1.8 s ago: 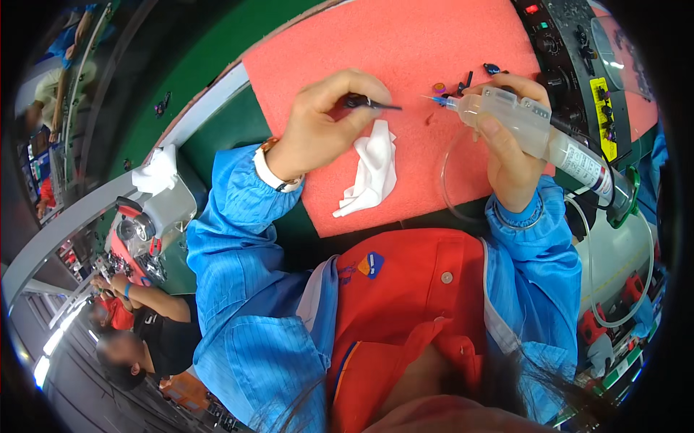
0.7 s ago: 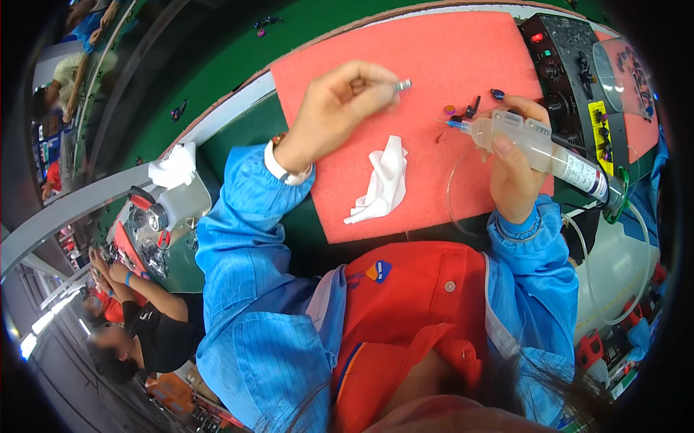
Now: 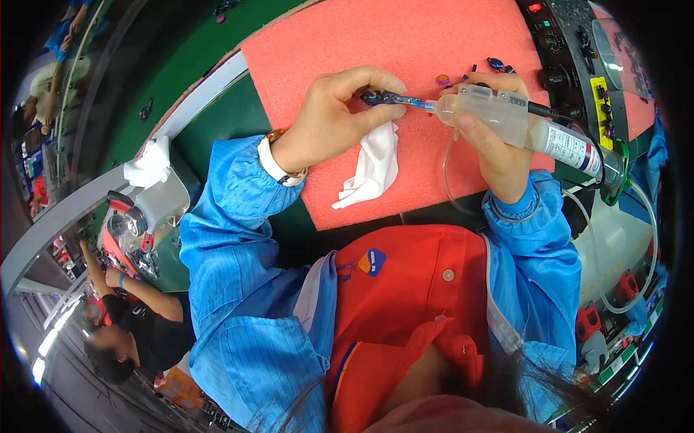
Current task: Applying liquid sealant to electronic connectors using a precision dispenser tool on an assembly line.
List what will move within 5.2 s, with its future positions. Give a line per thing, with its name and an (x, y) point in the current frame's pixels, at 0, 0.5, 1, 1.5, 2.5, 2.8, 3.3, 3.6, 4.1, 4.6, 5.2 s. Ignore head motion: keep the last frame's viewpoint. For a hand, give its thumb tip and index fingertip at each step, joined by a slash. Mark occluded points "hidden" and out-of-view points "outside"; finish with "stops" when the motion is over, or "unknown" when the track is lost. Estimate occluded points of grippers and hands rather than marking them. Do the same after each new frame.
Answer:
clear syringe sealant dispenser: (523, 127) (518, 126) (521, 135) (529, 132) (529, 132) (533, 138) (527, 144) (531, 144) (519, 129) stops
right hand: (452, 119)/(467, 82) (447, 116)/(465, 79) (447, 124)/(468, 78) (459, 114)/(470, 87) (457, 116)/(479, 82) (462, 117)/(486, 79) (457, 121)/(480, 82) (455, 121)/(482, 85) (451, 118)/(468, 77) (447, 118)/(464, 78) (450, 118)/(456, 91)

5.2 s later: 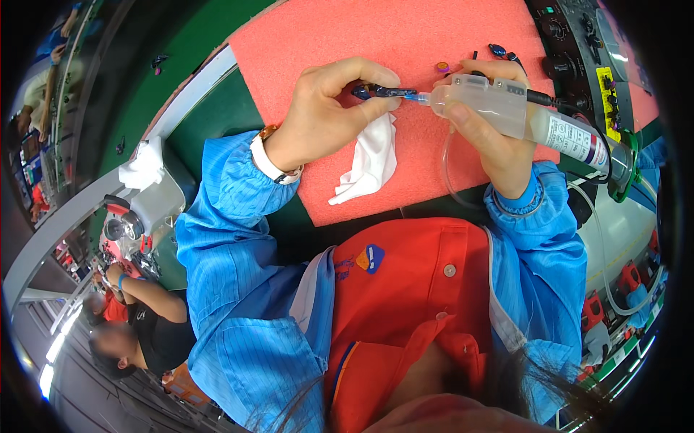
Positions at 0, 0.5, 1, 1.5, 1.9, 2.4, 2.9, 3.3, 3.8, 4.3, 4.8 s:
clear syringe sealant dispenser: (525, 119) (526, 118) (531, 118) (532, 124) (544, 111) (534, 103) (538, 101) (537, 102) (536, 97) (540, 103) (546, 105)
small dark electronic connector: (381, 92) (380, 93) (382, 96) (382, 97) outside (173, 18) stops
left hand: (391, 103)/(394, 83) (390, 103)/(393, 84) (388, 109)/(394, 87) (389, 106)/(393, 90) (287, 3)/outside outside/(130, 405) (71, 273)/(117, 199) (89, 244)/(171, 173) (148, 312)/(226, 238) (124, 384)/(183, 322) outside
right hand: (448, 109)/(454, 80) (451, 107)/(463, 74) (457, 108)/(463, 85) (464, 111)/(475, 76) (477, 94)/(488, 62) (471, 87)/(480, 53) (476, 83)/(479, 52) (478, 83)/(481, 51) (477, 83)/(480, 51) (481, 84)/(487, 51) (488, 85)/(492, 51)

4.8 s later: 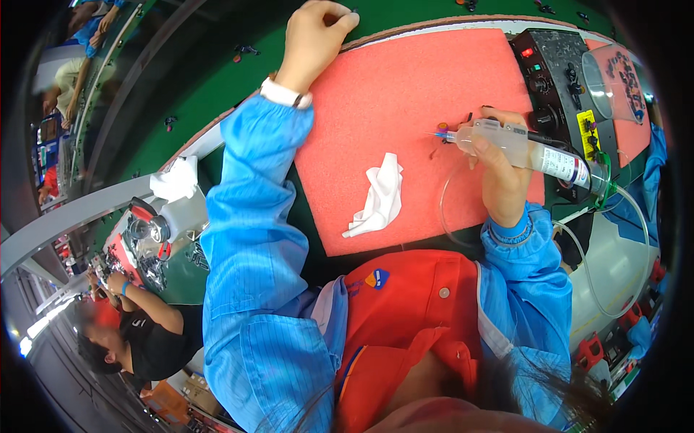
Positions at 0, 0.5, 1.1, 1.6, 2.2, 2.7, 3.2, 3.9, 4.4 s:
clear syringe sealant dispenser: (526, 152) (529, 154) (528, 151) (530, 148) (532, 149) (521, 161) (511, 160) (508, 162) (506, 179)
white wiping cloth: (380, 197) (380, 197) (380, 197) (391, 178) (374, 205) stops
small dark electronic connector: (349, 14) (380, 115) (388, 116) (409, 196) (379, 111) (397, 134) stops
left hand: (355, 16)/(350, 15) (374, 106)/(392, 103) (397, 126)/(401, 106) (388, 191)/(403, 177) (367, 102)/(388, 99) (403, 145)/(409, 124) stops
right hand: (479, 139)/(485, 110) (485, 142)/(489, 110) (486, 138)/(491, 108) (487, 134)/(492, 105) (492, 132)/(494, 104) (471, 150)/(484, 117) (449, 151)/(469, 121) (451, 149)/(465, 118) (444, 165)/(467, 129)

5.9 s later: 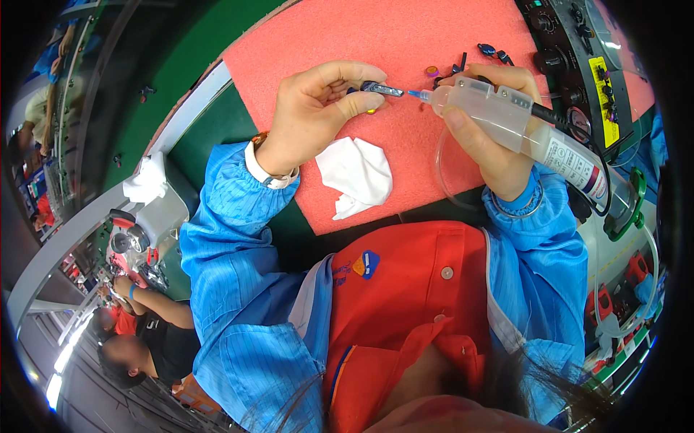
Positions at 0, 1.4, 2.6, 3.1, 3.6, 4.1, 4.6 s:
clear syringe sealant dispenser: (526, 132) (518, 124) (522, 114) (522, 115) (526, 114) (547, 110) (533, 98)
small dark electronic connector: hidden (367, 93) (373, 94) (371, 90) (368, 85) (365, 79) (270, 60)
right hand: (447, 115)/(471, 70) (443, 115)/(454, 70) (444, 106)/(451, 78) (439, 109)/(449, 82) (452, 105)/(463, 73) (477, 89)/(490, 50) (476, 80)/(480, 50)

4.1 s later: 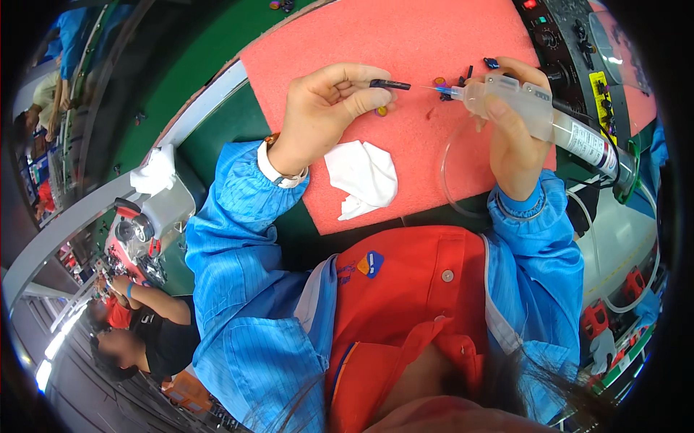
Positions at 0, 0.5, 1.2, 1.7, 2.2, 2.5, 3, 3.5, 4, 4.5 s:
clear syringe sealant dispenser: (548, 122) (535, 111) (539, 126) (523, 125) (522, 124) (524, 133) (531, 131) (536, 134) (524, 149) (522, 140)
small dark electronic connector: (385, 86) (272, 79) (160, 96) stops
small dark electronic connector: (284, 4) (284, 4) (390, 101) (389, 105) stops
left hand: (380, 99)/(386, 78) (260, 8)/outside (402, 119)/(403, 90) stops
right hand: (484, 101)/(497, 65) (483, 92)/(488, 64) (478, 110)/(488, 74) (450, 117)/(467, 82) (448, 114)/(464, 80) (456, 115)/(473, 78) (459, 117)/(481, 81) (460, 116)/(485, 83) (455, 125)/(483, 89) unknown

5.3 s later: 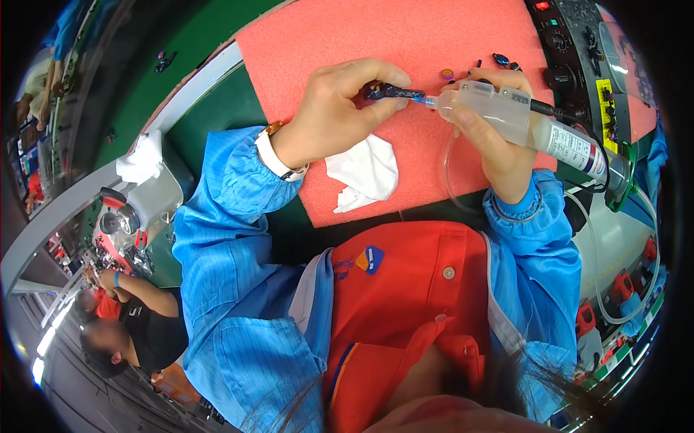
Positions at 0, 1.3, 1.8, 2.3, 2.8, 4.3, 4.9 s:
clear syringe sealant dispenser: (527, 127) (533, 123) (534, 129) (539, 112) (548, 115) (524, 122) (528, 131)
small dark electronic connector: (390, 92) hidden (397, 93) (294, 49) (209, 31) stops
small dark electronic connector: hidden hidden hidden outside (337, 8) (399, 91) (398, 91)
right hand: (453, 115)/(468, 82) (470, 108)/(476, 79) (473, 112)/(477, 88) (481, 92)/(490, 60) (494, 91)/(498, 58) (450, 106)/(457, 79) (457, 114)/(476, 73)

